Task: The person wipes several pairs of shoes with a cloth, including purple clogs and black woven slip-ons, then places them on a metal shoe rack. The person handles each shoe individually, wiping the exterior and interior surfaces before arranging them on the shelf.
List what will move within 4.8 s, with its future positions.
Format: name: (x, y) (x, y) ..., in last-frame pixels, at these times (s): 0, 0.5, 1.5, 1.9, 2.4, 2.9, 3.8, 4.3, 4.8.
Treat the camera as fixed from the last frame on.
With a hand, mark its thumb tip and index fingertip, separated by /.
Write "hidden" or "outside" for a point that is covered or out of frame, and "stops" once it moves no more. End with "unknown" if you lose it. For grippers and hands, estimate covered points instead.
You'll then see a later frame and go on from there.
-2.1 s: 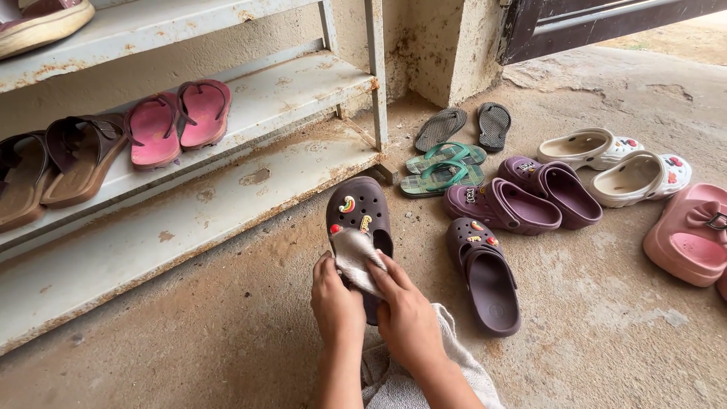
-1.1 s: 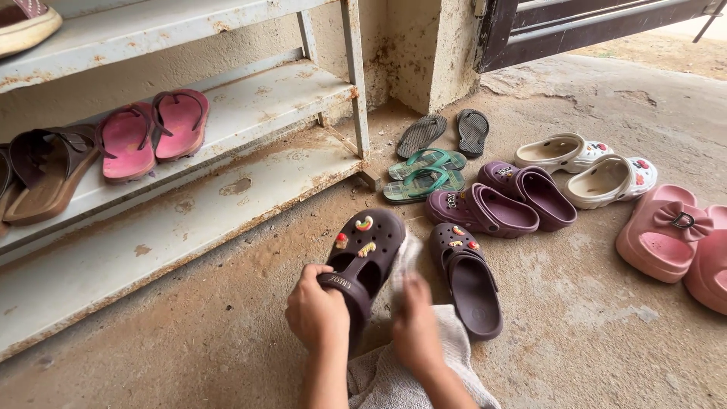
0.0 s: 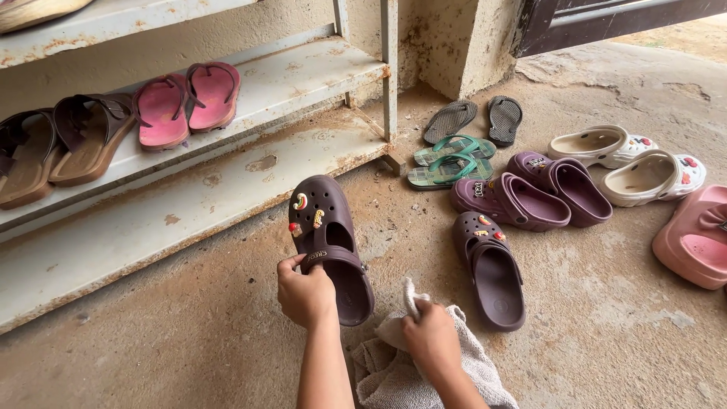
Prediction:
dark purple clog with charms: (331, 247) (335, 255) (343, 263) stops
dark purple clog with charms: (490, 269) (490, 269) (506, 250) (505, 244) (494, 228) (481, 231) (486, 241) (447, 258) (428, 251)
light grey cloth: (423, 366) (412, 369) (452, 367) (459, 358) (498, 336) (466, 363) (460, 374) (463, 364) (456, 369)
left hand: (315, 267)/(304, 263) (329, 268)/(314, 269) (501, 281)/(489, 261) (511, 282)/(484, 253) (484, 285)/(479, 250) (453, 271)/(456, 247) (474, 271)/(452, 246) (446, 258)/(424, 248) (433, 258)/(417, 243)
right hand: (407, 320)/(415, 304) (422, 348)/(430, 336) (518, 322)/(529, 290) (525, 319)/(535, 296) (553, 278)/(561, 246) (518, 305)/(519, 281) (482, 287)/(488, 278) (518, 291)/(528, 273) (517, 294)/(524, 270)

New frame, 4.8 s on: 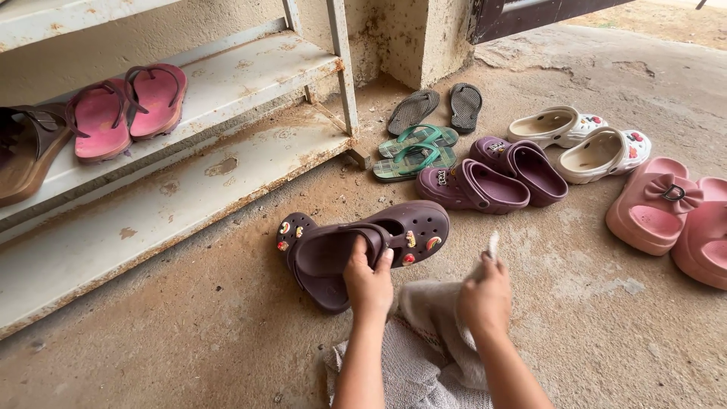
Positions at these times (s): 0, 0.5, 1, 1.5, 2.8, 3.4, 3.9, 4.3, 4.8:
dark purple clog with charms: (377, 240) (389, 248) (373, 238) (385, 241) (370, 227) (348, 203) (352, 195) (402, 214) (434, 244)
light grey cloth: (418, 352) (429, 341) (420, 347) (411, 348) (411, 363) (415, 357) (421, 359) (430, 348) (430, 348)
left hand: (388, 247)/(373, 233) (376, 235)/(388, 233) (392, 250)/(402, 241) (352, 244)/(368, 236) (333, 245)/(352, 227) (319, 240)/(328, 212) (321, 228)/(345, 211) (363, 236)/(385, 233) (405, 254)/(413, 251)
right hand: (471, 274)/(478, 251) (458, 262)/(471, 224) (459, 271)/(463, 246) (425, 274)/(417, 257) (415, 288)/(404, 265) (432, 300)/(431, 288) (417, 318)/(429, 303) (420, 252)/(412, 252) (441, 247)/(431, 252)

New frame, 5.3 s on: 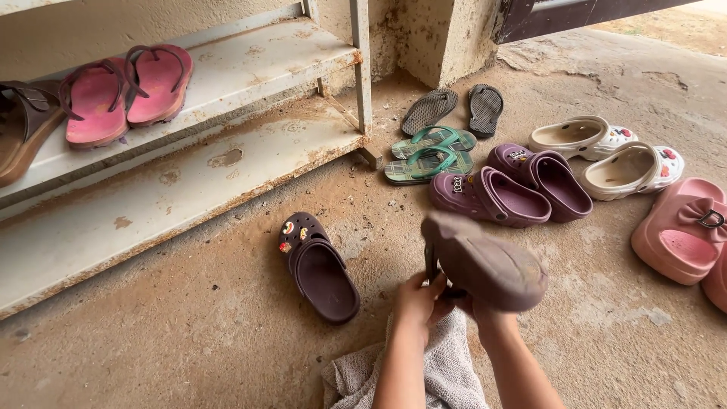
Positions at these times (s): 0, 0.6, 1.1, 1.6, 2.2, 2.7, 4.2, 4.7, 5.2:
dark purple clog with charms: (318, 266) (318, 266) (308, 254) (322, 257) (343, 245) (336, 260) (307, 264) (354, 251) (355, 244)
dark purple clog with charms: (482, 262) (420, 270) (416, 245) (410, 251) (406, 252) (409, 255) (413, 259) (416, 257) (411, 251)
light grey cloth: (437, 368) (421, 388) (421, 369) stops
left hand: (442, 275)/(445, 272) (431, 385)/(430, 373) (350, 291)/(322, 281) (362, 302)/(325, 287) (320, 232)/(342, 235) (329, 273)/(328, 263) (272, 283)/(286, 281) (336, 255)/(346, 256) (382, 297)/(344, 270)
right hand: (473, 274)/(471, 267) (461, 246)/(458, 250) (421, 288)/(438, 268) (411, 305)/(438, 279) (428, 275)/(440, 267) (434, 276)/(443, 268) (443, 293)/(454, 280) (421, 319)/(435, 293) (406, 311)/(429, 284)

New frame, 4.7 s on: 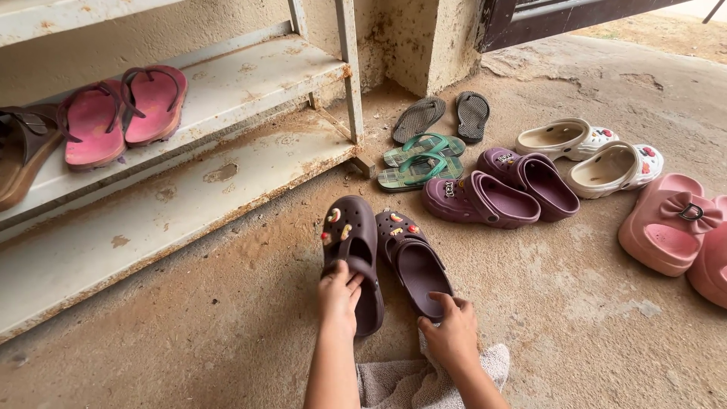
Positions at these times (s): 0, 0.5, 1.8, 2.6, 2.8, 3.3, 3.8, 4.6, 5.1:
dark purple clog with charms: (353, 259) (353, 256) (332, 219) (286, 234) (287, 244) (303, 239) (357, 233) (355, 275) (376, 245)
dark purple clog with charms: (413, 262) (408, 257) (448, 212) (507, 237) (512, 250) (473, 226) (418, 234) (409, 282) (446, 255)
left hand: (335, 264)/(345, 264) (382, 302)/(343, 278) (331, 229)/(345, 240) (292, 235)/(311, 247) (312, 236)/(305, 246) (309, 240)/(326, 251) (372, 241)/(363, 241) (361, 296)/(345, 310) (373, 295)/(349, 273)
right hand: (421, 322)/(433, 297) (406, 316)/(427, 289) (452, 222)/(436, 227) (507, 229)/(486, 243) (495, 232)/(486, 243) (481, 227)/(461, 239) (421, 241)/(408, 251) (422, 309)/(423, 322) (416, 277)/(459, 282)

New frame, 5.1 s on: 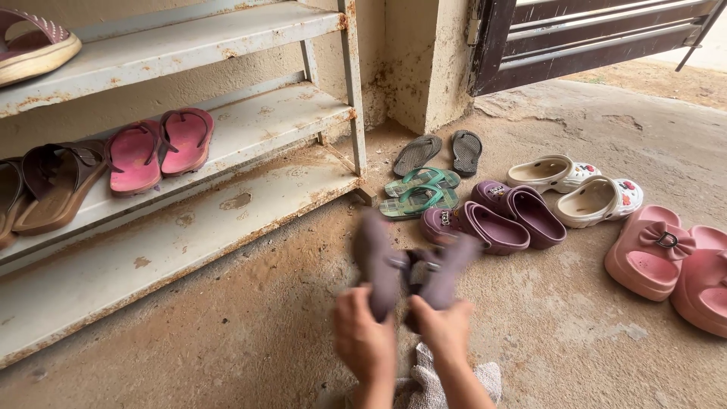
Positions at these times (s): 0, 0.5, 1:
dark purple clog with charms: (377, 264) (365, 275) (319, 232)
dark purple clog with charms: (441, 276) (441, 267) (471, 227)
left hand: (375, 310)/(353, 289) (351, 294)/(329, 306) (324, 296)/(327, 290)
right hand: (414, 295)/(453, 301) (449, 296)/(443, 299) (443, 293)/(448, 281)

